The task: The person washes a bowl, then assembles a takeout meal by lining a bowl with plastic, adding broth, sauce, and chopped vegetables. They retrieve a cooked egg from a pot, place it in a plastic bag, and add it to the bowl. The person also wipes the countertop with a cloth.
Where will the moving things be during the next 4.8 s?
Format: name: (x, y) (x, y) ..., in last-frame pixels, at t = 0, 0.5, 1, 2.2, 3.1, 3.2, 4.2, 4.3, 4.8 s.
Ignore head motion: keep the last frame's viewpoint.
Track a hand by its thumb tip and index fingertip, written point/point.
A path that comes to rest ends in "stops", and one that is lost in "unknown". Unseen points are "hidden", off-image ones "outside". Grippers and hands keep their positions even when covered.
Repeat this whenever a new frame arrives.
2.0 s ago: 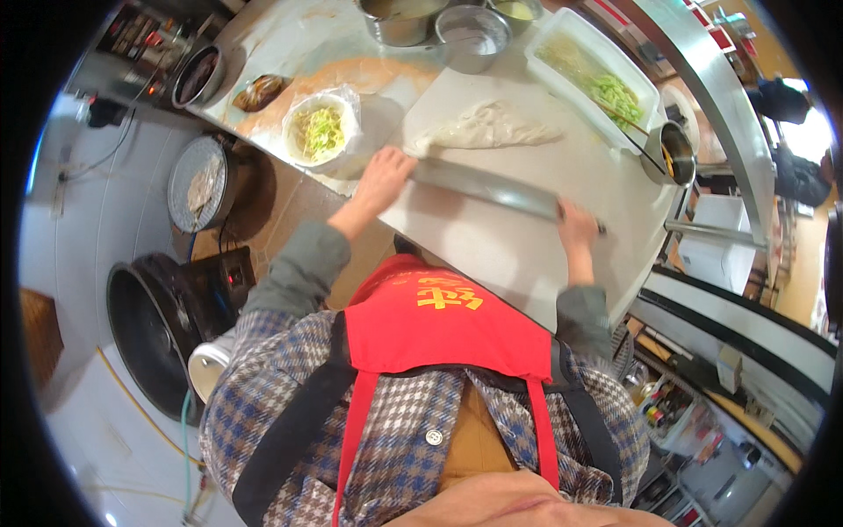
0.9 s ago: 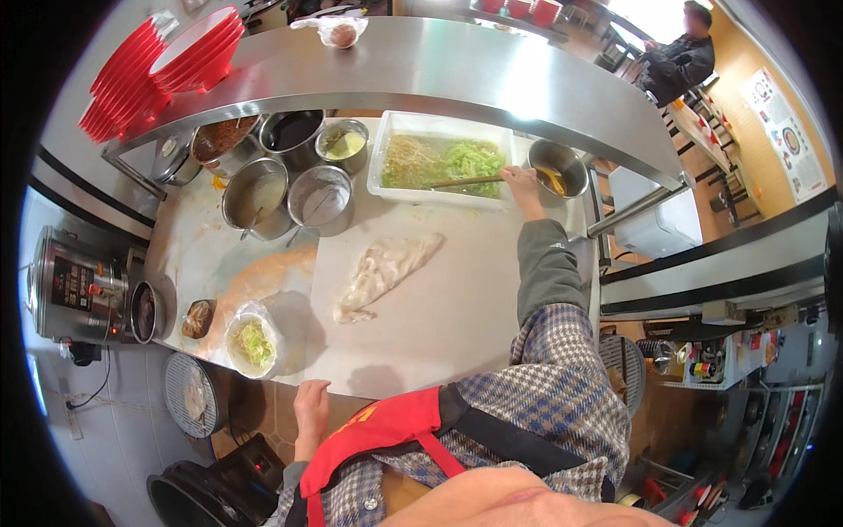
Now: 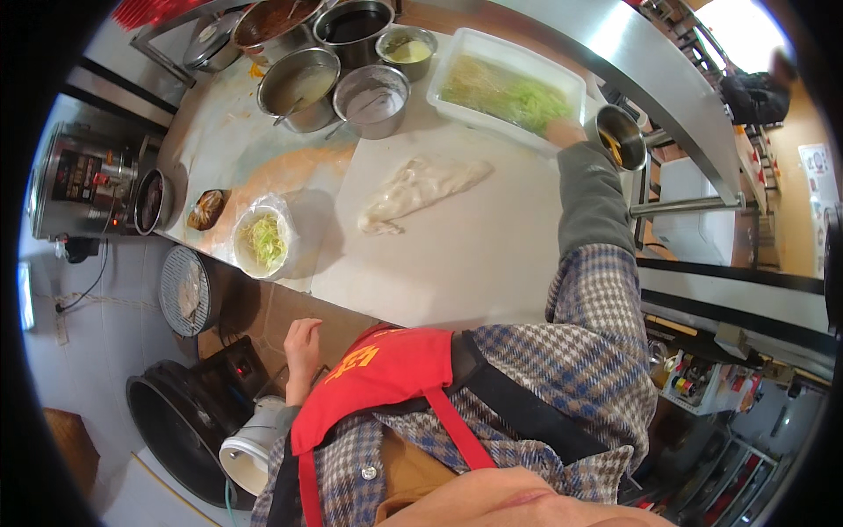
pair of long dark chopsticks: hidden hidden hidden (432, 185) hidden hidden (482, 122) stops
pile of white noodles: (421, 188) (421, 188) (421, 188) (385, 175) (281, 234) (280, 230) hidden hidden hidden
white bowl: (263, 241) (263, 241) (263, 241) (263, 241) (272, 234) (273, 230) (235, 196) stops
clear liner bag with shredded vegetables: (266, 238) (266, 238) (266, 238) (266, 238) (265, 235) (265, 232) (194, 208) (175, 209) (198, 204)
left hand: (314, 328)/(317, 323) (315, 336)/(318, 331) (317, 329)/(321, 324) (237, 315)/(240, 312) (266, 258)/(269, 245) (264, 250)/(265, 237) (212, 184)/(213, 159) (199, 166)/(196, 131) (227, 189)/(235, 183)
right hand: (554, 131)/(555, 132) (549, 144)/(544, 139) (505, 78)/(508, 83) (449, 158)/(437, 161) (545, 112)/(555, 112) (556, 119)/(564, 121) (231, 163)/(234, 164) (204, 158)/(210, 154) (289, 115)/(271, 128)

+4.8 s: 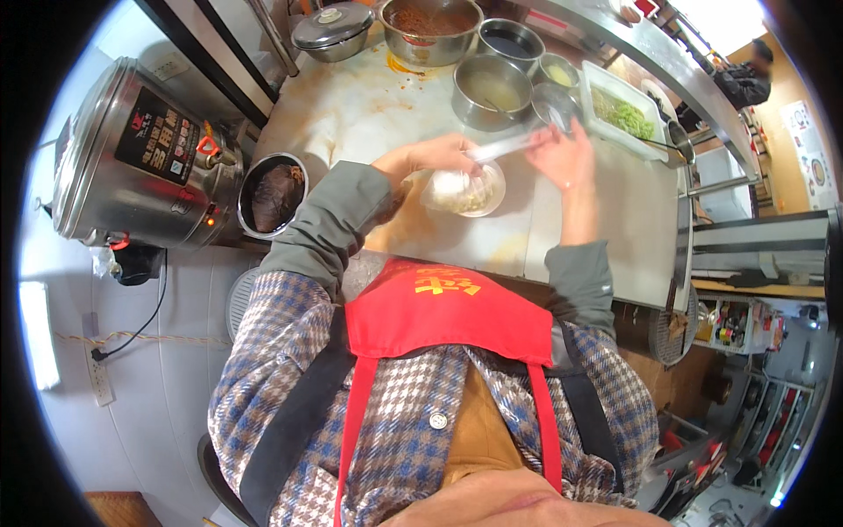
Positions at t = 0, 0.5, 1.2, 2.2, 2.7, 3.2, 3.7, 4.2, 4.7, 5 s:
clear liner bag with shredded vegetables: (460, 184) (461, 173) (408, 216) (423, 225) (428, 210) (422, 201) stops
clear plastic carrier bag: hidden hidden hidden hidden hidden (217, 241) (303, 241) (360, 235) (355, 246) (358, 229)
left hand: (478, 174)/(481, 170) (424, 156)/(429, 148) (400, 204)/(405, 202) (421, 193)/(420, 205) (43, 312)/(44, 324) (230, 256)/(231, 255) (256, 230)/(285, 211) (370, 246)/(360, 247) (319, 244)/(316, 242) (322, 236)/(323, 239)
right hand: (573, 121)/(551, 126) (448, 190)/(440, 172) (410, 206)/(408, 191) (423, 195)/(428, 192) (448, 181)/(451, 175) (330, 190)/(332, 180) (353, 220)/(340, 228) (389, 230)/(381, 231) (414, 193)/(416, 184) (437, 198)/(436, 192)

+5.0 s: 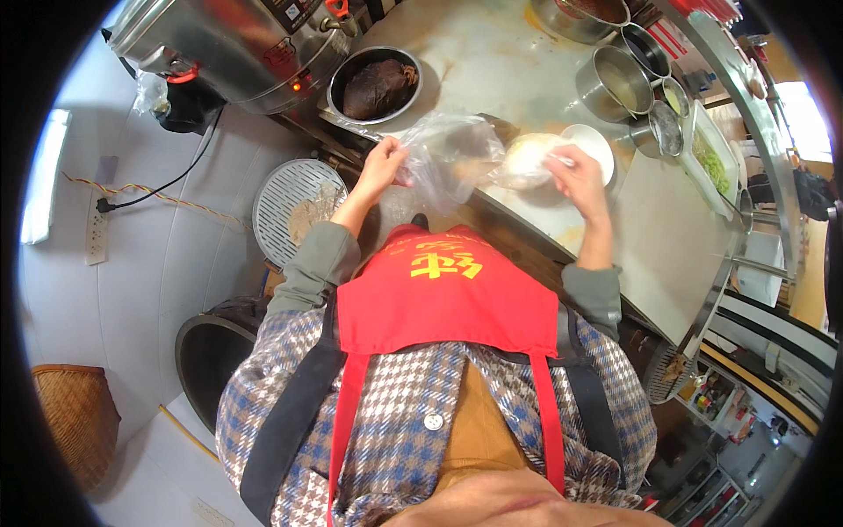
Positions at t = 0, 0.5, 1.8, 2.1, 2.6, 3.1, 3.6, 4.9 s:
clear liner bag with shredded vegetables: (531, 159) (495, 164) (510, 160) (510, 156) (477, 170) hidden hidden hidden
small bag of brown sauce: (490, 133) (490, 133) (465, 151) (459, 154) hidden hidden hidden hidden
clear plastic carrier bag: (448, 158) (499, 180) (488, 162) (493, 159) (457, 167) (299, 205) (226, 241) (564, 262)
small bag with a brown egg: (755, 84) (755, 84) (741, 81) (716, 52) hidden hidden hidden hidden
left hand: (407, 151)/(407, 154) (469, 170)/(465, 171) (427, 150)/(418, 144) (426, 141)/(414, 128) (402, 148)/(390, 131) (304, 161)/(284, 127) (237, 212)/(213, 195) (560, 258)/(576, 209)
right hand: (548, 162)/(548, 155) (513, 135)/(517, 124) (743, 75)/(749, 79) (711, 63)/(711, 57) (518, 176)/(508, 156) (253, 159)/(257, 147) (150, 98)/(151, 96) (605, 252)/(608, 243)

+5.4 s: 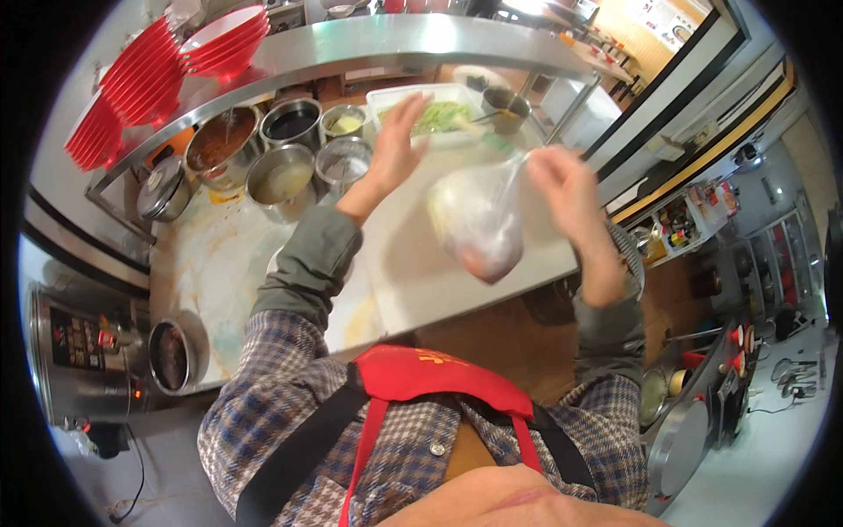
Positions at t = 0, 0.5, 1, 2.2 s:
clear plastic carrier bag: (477, 220) (572, 33) (578, 49) hidden
left hand: (437, 153)/(434, 110) (373, 207)/(369, 187) (359, 343)/(349, 334) (494, 219)/(494, 226)
right hand: (530, 162)/(527, 158) (597, 22)/(597, 20) (563, 115)/(562, 107) (410, 18)/(401, 7)

